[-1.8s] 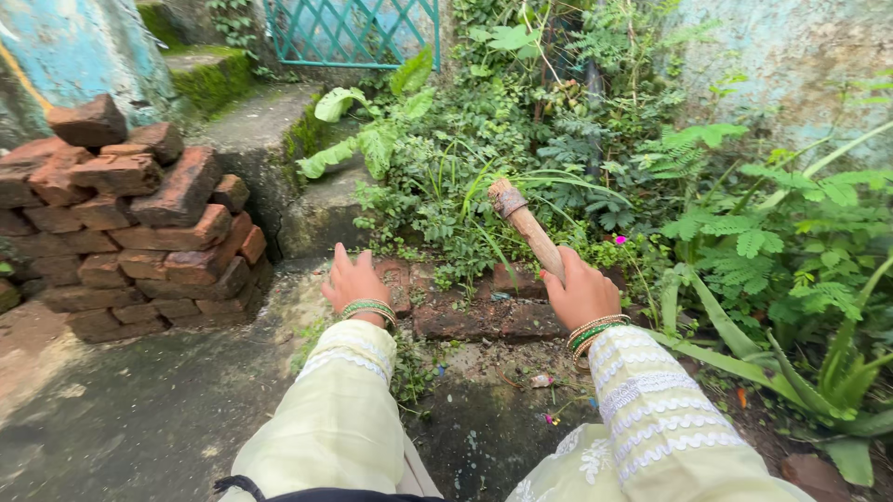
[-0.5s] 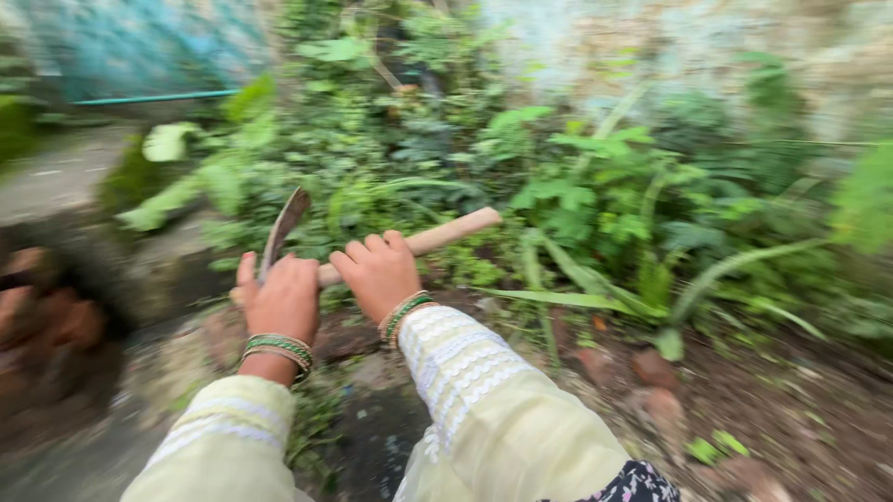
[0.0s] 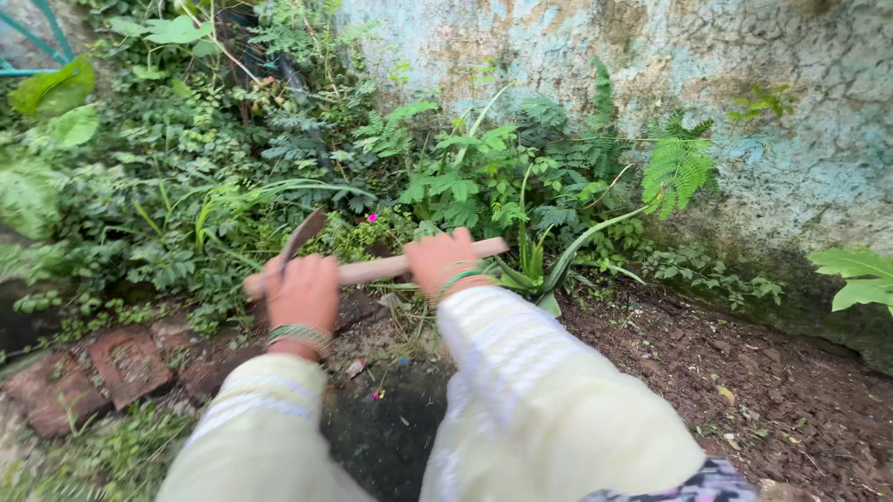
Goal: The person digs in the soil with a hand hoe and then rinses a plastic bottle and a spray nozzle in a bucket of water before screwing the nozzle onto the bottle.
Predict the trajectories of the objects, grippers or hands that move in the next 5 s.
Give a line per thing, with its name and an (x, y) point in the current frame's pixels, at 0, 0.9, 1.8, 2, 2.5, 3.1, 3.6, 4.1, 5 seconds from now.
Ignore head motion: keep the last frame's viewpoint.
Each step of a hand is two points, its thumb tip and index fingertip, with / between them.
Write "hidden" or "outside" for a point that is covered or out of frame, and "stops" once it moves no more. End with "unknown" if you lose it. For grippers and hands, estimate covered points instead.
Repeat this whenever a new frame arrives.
hand hoe with wooden handle: (366, 271) (404, 250) (405, 266) (397, 265) (381, 295) (369, 306) (361, 324) stops
bunch of weeds with a dry stalk: hidden hidden hidden hidden hidden hidden (323, 243) (345, 249) (346, 269)
left hand: (329, 273)/(331, 271) (342, 254)/(350, 231) (270, 287)/(274, 286) (305, 291)/(296, 300) (342, 302)/(345, 290) (340, 310)/(343, 308) (350, 301)/(344, 303) (349, 266)/(344, 264) (344, 283)/(344, 287)
right hand: (419, 261)/(419, 261) (451, 266)/(459, 250) (439, 280)/(452, 268) (429, 282)/(442, 269) (405, 299)/(408, 288) (389, 312)/(392, 300) (378, 331)/(377, 312) stops

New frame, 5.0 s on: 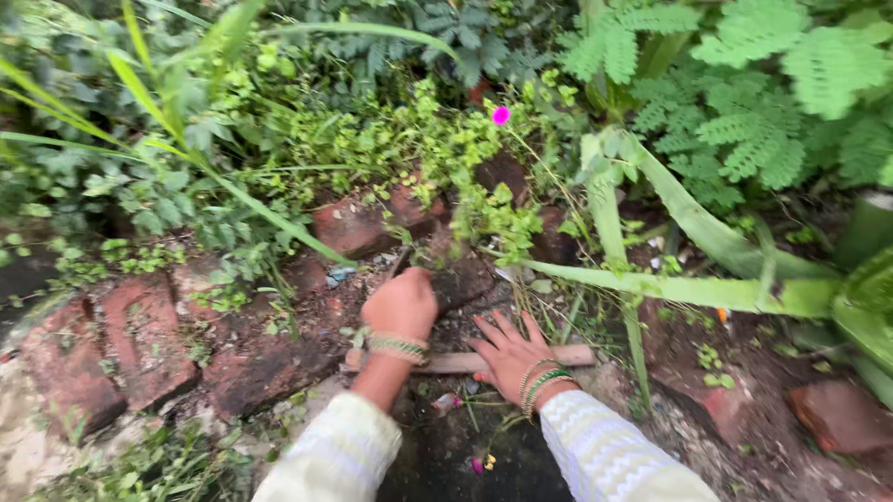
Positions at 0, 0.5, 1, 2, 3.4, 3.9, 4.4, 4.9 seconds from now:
hand hoe with wooden handle: (453, 363) (453, 363) (453, 363) (453, 363) (453, 363) (453, 363) (453, 363) (501, 393)
bunch of weeds with a dry stalk: (426, 268) (429, 287) (433, 306) (453, 351) outside outside outside outside
left hand: (422, 280)/(422, 281) (431, 301)/(438, 307) (434, 309)/(443, 316) (445, 364)/(445, 370) outside (54, 484)/(60, 461) (372, 457)/(368, 375) (454, 398)/(457, 353)
right hand: (477, 379)/(473, 341) (532, 305)/(538, 294) (520, 322)/(516, 326) (554, 317)/(557, 317) outside outside/(261, 436) (471, 437)/(484, 363) (609, 400)/(606, 377)

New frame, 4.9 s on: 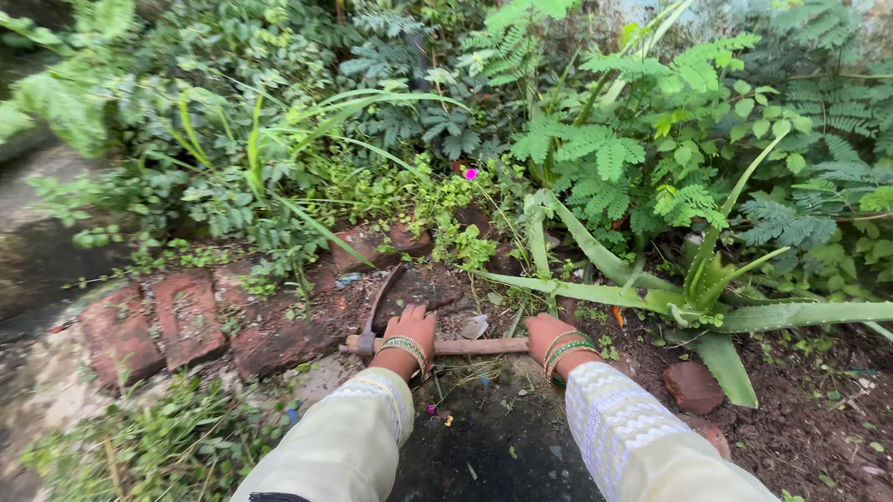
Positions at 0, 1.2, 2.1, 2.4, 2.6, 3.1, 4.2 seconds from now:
hand hoe with wooden handle: (460, 346) (461, 347) (451, 355) (442, 348) (440, 348) (435, 302) (440, 320)
left hand: (427, 342)/(431, 315) (438, 296)/(443, 268) (430, 355)/(431, 353) (423, 356)/(424, 356) (419, 351)/(421, 344) (365, 309)/(366, 296) (342, 298)/(334, 283)
right hand: (529, 342)/(530, 332) (529, 302)/(532, 269) (513, 330)/(509, 322) (468, 335)/(474, 335) (459, 360)/(463, 337) (445, 322)/(464, 316) (452, 333)/(460, 317)

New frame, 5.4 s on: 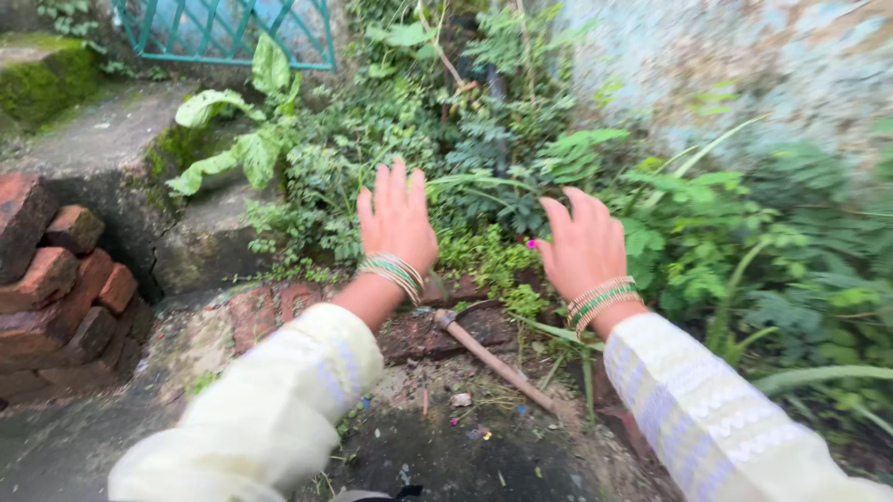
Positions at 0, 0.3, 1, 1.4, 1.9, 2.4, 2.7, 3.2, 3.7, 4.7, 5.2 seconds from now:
left hand: (418, 220)/(415, 171) (358, 184)/(354, 155) (363, 157)/(340, 116) (343, 117)/(319, 64) (334, 95)/(319, 53) (317, 6)/outside outside outside outside unknown
right hand: (539, 242)/(547, 199) (516, 205)/(515, 178) (501, 155)/(496, 139) (417, 134)/(410, 86) (357, 88)/(357, 43) (336, 7)/outside outside outside outside unknown

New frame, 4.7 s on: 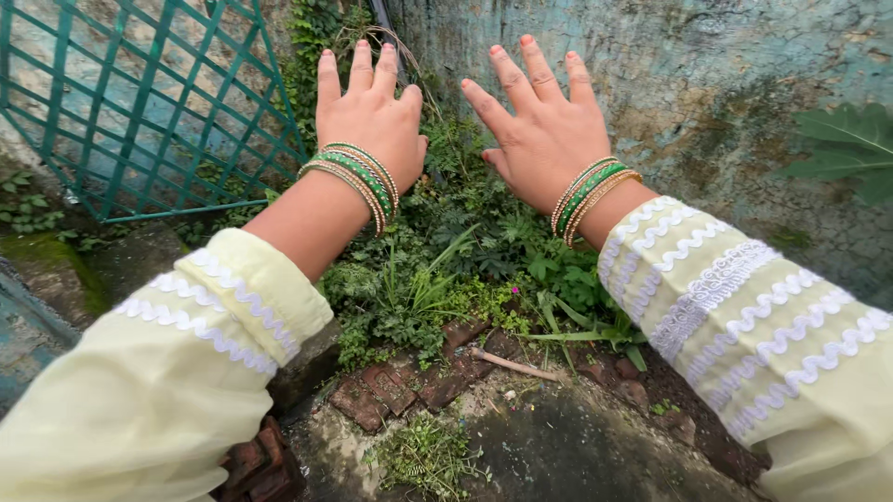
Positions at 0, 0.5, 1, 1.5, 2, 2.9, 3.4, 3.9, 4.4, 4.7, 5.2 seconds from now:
left hand: (416, 136)/(406, 88) (554, 148)/(568, 58) (873, 246)/(891, 186) outside outside outside outside (720, 228)/(746, 146) (531, 180)/(516, 84) (421, 180)/(385, 93) (252, 149)/(177, 51)
right hand: (486, 152)/(465, 77) (694, 193)/(668, 114) outside outside outside outside outside outside (658, 224)/(645, 148) (528, 201)/(508, 119) (341, 151)/(304, 56)

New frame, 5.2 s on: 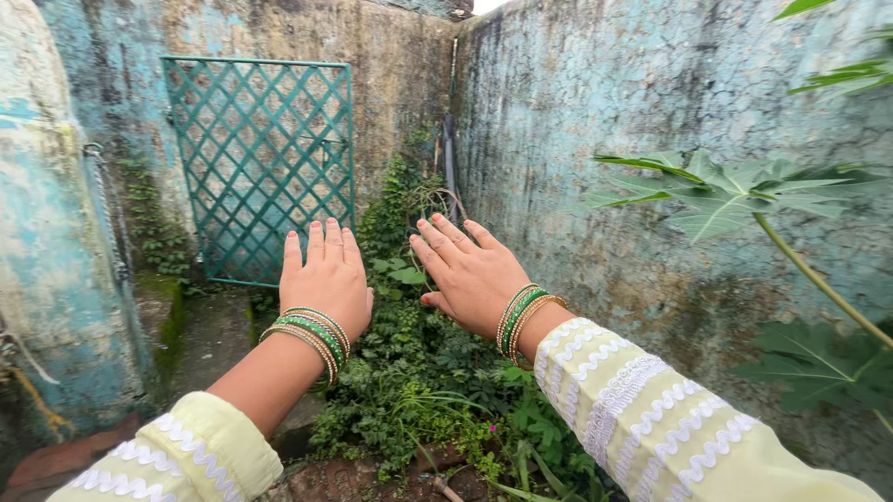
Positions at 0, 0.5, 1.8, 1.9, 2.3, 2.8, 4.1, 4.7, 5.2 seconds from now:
left hand: (365, 288)/(340, 224) (291, 243)/(267, 187) (323, 193)/(306, 155) (325, 191)/(310, 153) (327, 182)/(315, 152) (344, 183)/(335, 157) (353, 219)/(346, 198) (371, 311)/(368, 296) (385, 371)/(384, 363)
right hand: (427, 299)/(417, 236) (358, 262)/(350, 208) (372, 209)/(368, 180) (370, 207)/(368, 180) (370, 204)/(369, 182) (375, 203)/(376, 186) (374, 229)/(377, 217) (379, 316)/(377, 300) (390, 373)/(389, 362)

